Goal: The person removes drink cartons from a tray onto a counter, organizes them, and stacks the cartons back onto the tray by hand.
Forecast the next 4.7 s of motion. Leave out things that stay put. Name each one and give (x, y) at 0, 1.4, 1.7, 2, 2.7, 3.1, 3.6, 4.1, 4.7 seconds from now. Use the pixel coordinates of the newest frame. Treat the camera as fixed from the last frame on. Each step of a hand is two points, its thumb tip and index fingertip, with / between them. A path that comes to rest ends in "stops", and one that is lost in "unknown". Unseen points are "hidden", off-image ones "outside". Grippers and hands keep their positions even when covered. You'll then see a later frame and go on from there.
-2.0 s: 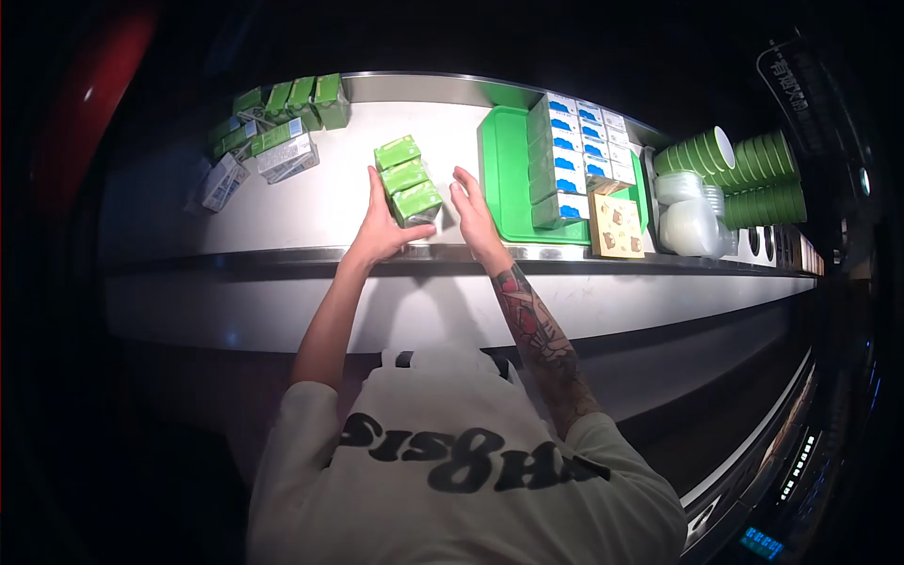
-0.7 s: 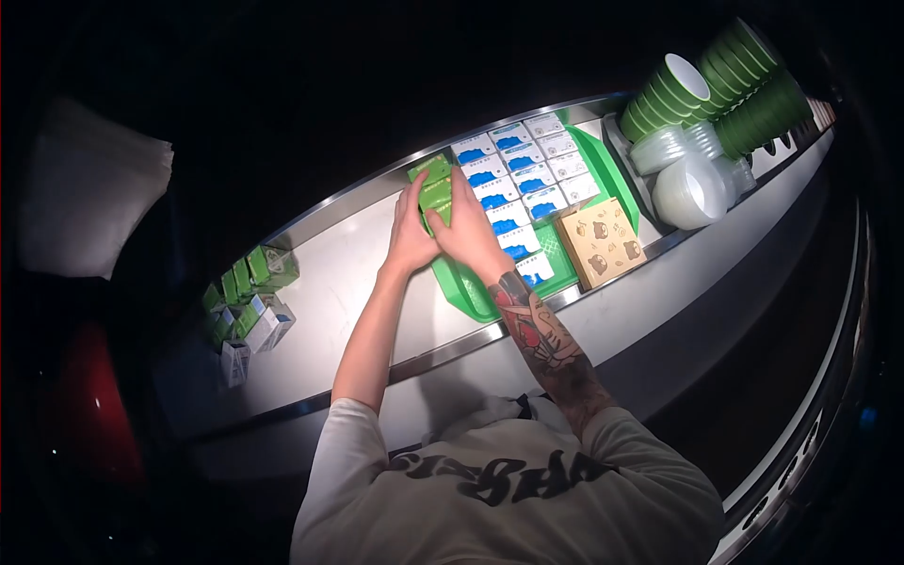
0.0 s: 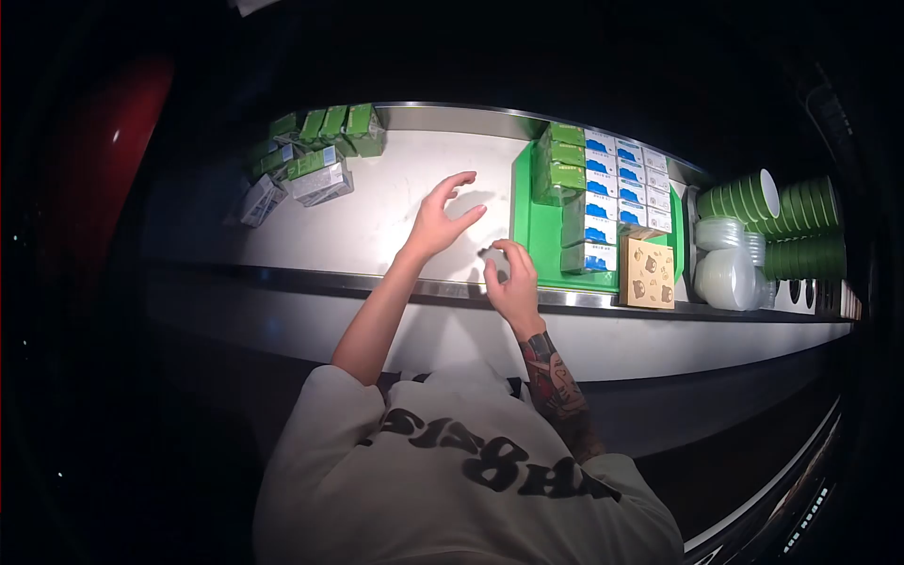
three green drink cartons: (339, 127) (366, 125) (499, 188) (564, 236) (566, 226) stops
green drink carton: (312, 162) (312, 162) (312, 162) (312, 162) (312, 162) (312, 162) (312, 162) (317, 164) (344, 168)
white and blue milk carton: (322, 185) (322, 185) (322, 185) (322, 185) (322, 185) (322, 185) (322, 185) (329, 187) (349, 195)
left hand: (481, 214)/(470, 175) (379, 134)/(337, 113) (511, 198)/(484, 150) (581, 244)/(575, 198) (548, 261)/(539, 236) (563, 264)/(538, 210) (466, 207)/(463, 187) (304, 180)/(294, 174) (336, 181)/(319, 163)
right hand: (492, 260)/(497, 244) (394, 157)/(418, 128) (499, 231)/(535, 213) (526, 273)/(561, 266) (524, 292)/(569, 269) (517, 291)/(561, 260) (552, 294)/(561, 274) (384, 236)/(384, 224) (344, 187)/(355, 159)

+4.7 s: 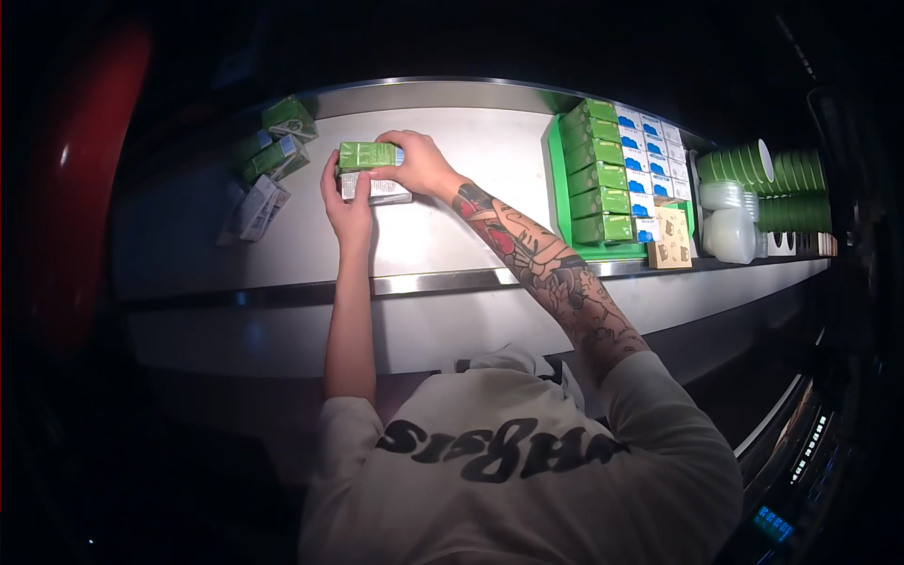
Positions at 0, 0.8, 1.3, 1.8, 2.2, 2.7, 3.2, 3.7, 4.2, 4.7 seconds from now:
green drink carton: (370, 155) (625, 80) (624, 92) (624, 97) (624, 97) (624, 97) (643, 102) (606, 91) (619, 96) (619, 96)
white and blue milk carton: (377, 186) (415, 190) (445, 193) (445, 193) (431, 208) (570, 217) (698, 153) (658, 109) stops
left hand: (363, 172)/(336, 152) (633, 98)/(604, 61) (609, 122)/(595, 92) (528, 127)/(535, 112) (414, 228)/(413, 190) (546, 238)/(542, 192) (682, 146)/(683, 85) (621, 111)/(616, 70) (526, 196)/(518, 163) (377, 345)/(373, 339)
right hand: (373, 179)/(379, 144) (620, 98)/(622, 79) (633, 110)/(632, 90) (646, 160)/(642, 137) (458, 230)/(453, 192) (588, 274)/(616, 205) (689, 159)/(698, 134) (656, 118)/(657, 87) (625, 341)/(625, 349) (524, 371)/(520, 369)

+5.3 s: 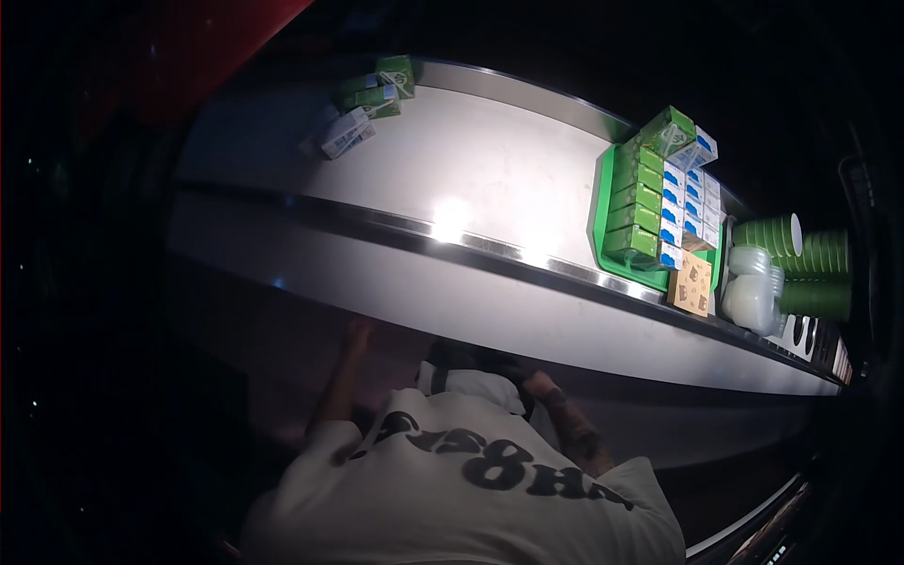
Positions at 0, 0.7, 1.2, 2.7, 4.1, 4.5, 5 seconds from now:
two white and blue milk cartons: (346, 133) (346, 133) (350, 123) (444, 180) (699, 177) (697, 173) (694, 180)
left hand: (368, 323)/(367, 320) (355, 300)/(357, 299) (360, 137)/(328, 105) (439, 204)/(428, 153) (694, 201)/(694, 151) (690, 201)/(689, 147) (531, 141)/(524, 120)
right hand: (520, 385)/(526, 384) (521, 364)/(524, 367) (489, 318)/(498, 322) (427, 195)/(463, 157) (697, 196)/(708, 177) (695, 193)/(706, 176) (680, 209)/(692, 209)

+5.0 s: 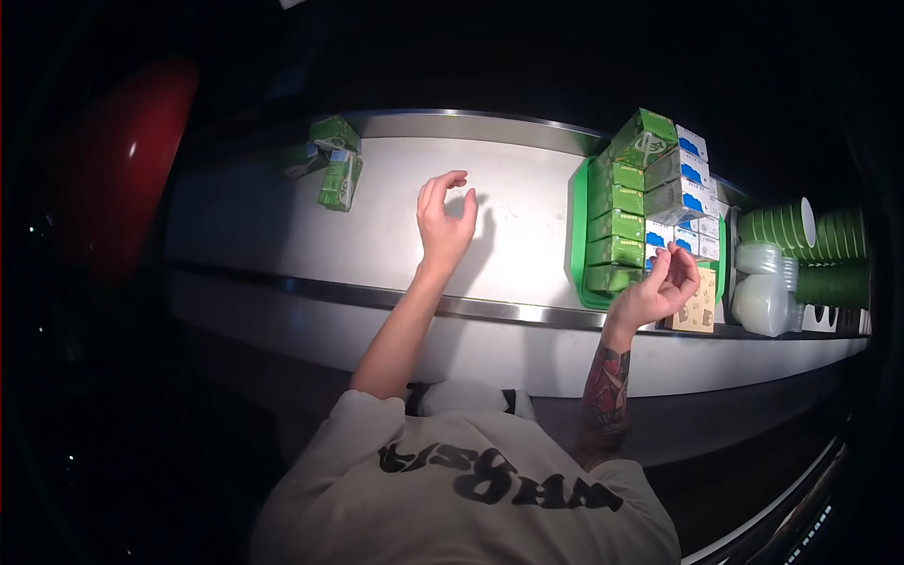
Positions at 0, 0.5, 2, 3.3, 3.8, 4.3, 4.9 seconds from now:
green drink carton: (339, 181) (333, 185) (571, 237) (633, 189) (651, 184) (656, 189) (654, 180)
green drink carton: (335, 137) (334, 134) (561, 200) (654, 153) stops
left hand: (474, 195)/(461, 174) (339, 199)/(319, 188) (588, 259)/(559, 198) (646, 221)/(620, 152) (654, 218)/(625, 125) (657, 224)/(625, 131) (418, 169)/(414, 172)
right hand: (659, 248)/(674, 245) (346, 143)/(340, 115) (593, 266)/(616, 217) (670, 171)/(674, 127) (655, 134)/(655, 108) (638, 128)/(648, 108) (660, 117)/(664, 121)

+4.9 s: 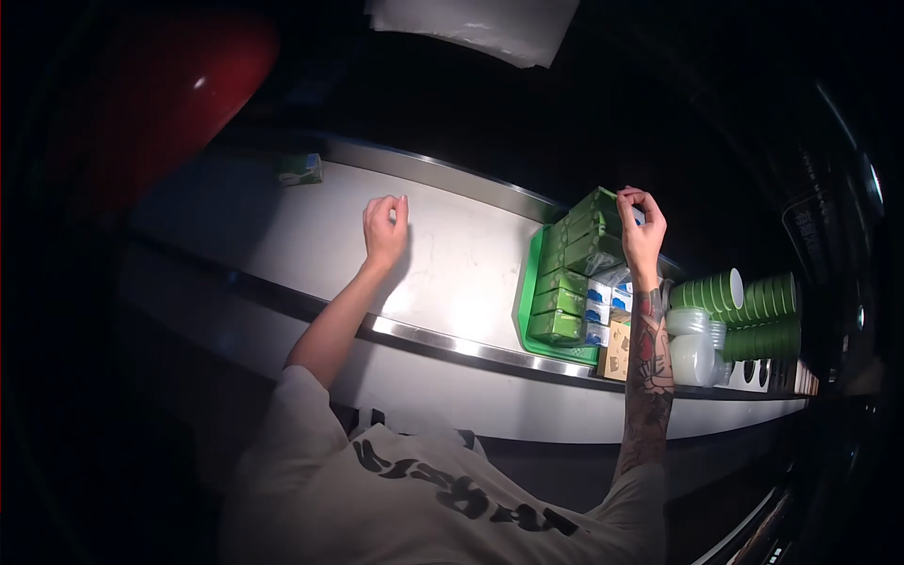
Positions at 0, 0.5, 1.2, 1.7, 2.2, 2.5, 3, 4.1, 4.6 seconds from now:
green drink carton: (299, 169) (301, 168) (554, 312) (599, 273) (595, 270) (601, 280) stops
left hand: (406, 205)/(401, 207) (295, 182)/(293, 156) (544, 332)/(554, 292) (595, 292)/(590, 265) (590, 294)/(583, 246) (621, 247)/(599, 204) (624, 225)/(594, 198) (611, 197)/(602, 200) (524, 286)/(532, 288)
right hand: (619, 198)/(621, 201) (475, 264)/(475, 276) (537, 334)/(565, 309) (594, 298)/(614, 284) (591, 299)/(609, 288) (582, 312)/(610, 304) (575, 290)/(605, 288) (588, 304)/(619, 301) outside

